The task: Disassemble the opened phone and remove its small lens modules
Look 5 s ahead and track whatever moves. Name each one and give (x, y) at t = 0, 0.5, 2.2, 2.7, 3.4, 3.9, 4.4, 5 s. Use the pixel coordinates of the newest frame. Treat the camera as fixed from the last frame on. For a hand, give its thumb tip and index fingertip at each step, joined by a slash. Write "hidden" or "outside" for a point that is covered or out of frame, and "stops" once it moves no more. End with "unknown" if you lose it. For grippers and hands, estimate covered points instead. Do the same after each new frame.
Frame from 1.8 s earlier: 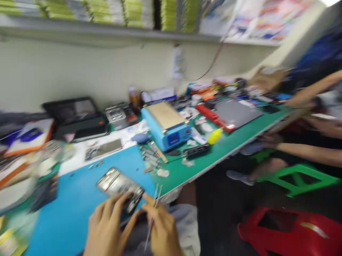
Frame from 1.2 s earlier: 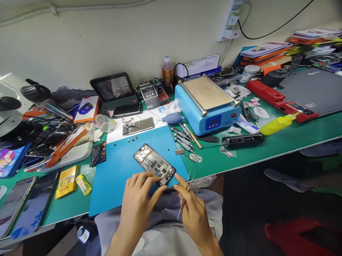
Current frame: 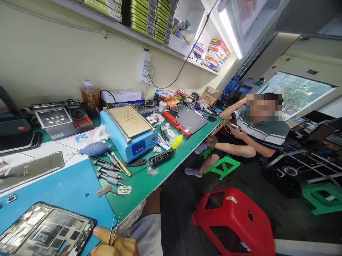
opened phone chassis: hidden (44, 235) (5, 244) (6, 243) (7, 245) (4, 246) (7, 241) (38, 220)
metal tweezers: hidden hidden hidden hidden (61, 223) (70, 222) (99, 207) (126, 193)

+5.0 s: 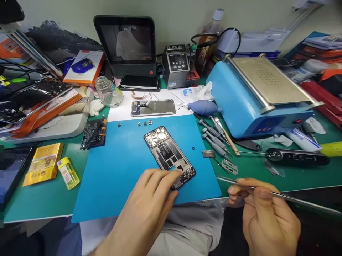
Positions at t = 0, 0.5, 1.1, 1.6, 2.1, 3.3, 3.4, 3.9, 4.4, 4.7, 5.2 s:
opened phone chassis: (169, 156) (170, 157) (162, 158) (162, 157) (162, 156) (162, 155) (161, 155) (162, 156) (158, 157) stops
metal tweezers: (278, 196) (237, 160) (231, 182) (229, 199) (229, 204) (231, 192) (230, 192) (234, 184) (229, 180) (229, 182) (217, 188)
left hand: (176, 191)/(184, 172) (171, 186)/(172, 195) (169, 188)/(168, 177) (168, 184)/(169, 177) (163, 187)/(168, 177) (169, 192)/(166, 171) (166, 193)/(164, 170) (159, 191)/(152, 177) (150, 187)/(151, 183) (146, 190)/(149, 183) (146, 190)/(147, 182)
right hand: (257, 186)/(240, 184) (231, 155)/(214, 164) (216, 179)/(201, 183) (206, 190)/(194, 188) (207, 196)/(193, 190) (219, 188)/(203, 186) (220, 188)/(204, 187) (227, 180)/(210, 180) (217, 175)/(203, 173) (216, 177)/(202, 175) (205, 182)/(191, 181)

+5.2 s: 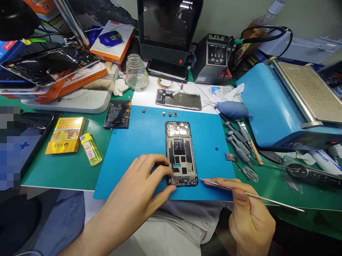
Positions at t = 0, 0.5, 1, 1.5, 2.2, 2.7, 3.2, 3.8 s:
opened phone chassis: (181, 153) (181, 153) (181, 153) (181, 153) (181, 153) (213, 171) stops
metal tweezers: (251, 196) (248, 192) (247, 191) (245, 188) (282, 218) (284, 228) (286, 236) (277, 233)
left hand: (171, 183)/(172, 175) (173, 183)/(174, 174) (175, 181)/(178, 174) (174, 182)/(177, 174) (172, 187)/(175, 169) (168, 187)/(174, 157) (157, 179)/(153, 165) (166, 188)/(169, 164)
right hand: (235, 188)/(218, 182) (233, 187)/(217, 181) (234, 186)/(218, 183) (233, 185)/(218, 182) (267, 219)/(232, 199) unknown

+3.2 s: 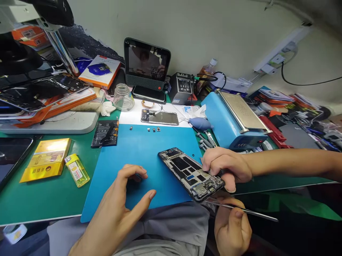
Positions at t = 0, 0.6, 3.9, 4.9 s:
opened phone chassis: (190, 173) (190, 173) (196, 150) (201, 146)
metal tweezers: (240, 209) (237, 211) hidden (237, 216)
left hand: (147, 187)/(143, 174) (155, 194)/(156, 171) (180, 149)/(192, 144) (183, 145)/(197, 145)

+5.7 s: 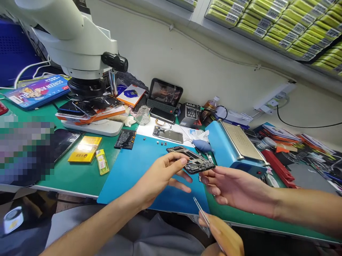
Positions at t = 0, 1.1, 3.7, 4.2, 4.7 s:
opened phone chassis: (191, 159) (198, 184) stops
metal tweezers: (207, 224) (188, 206) (174, 199) stops
left hand: (196, 156)/(192, 162) (150, 165)/(154, 166) unknown
right hand: (212, 161)/(210, 163) (219, 181)/(207, 182) (173, 194)/(169, 185) stops

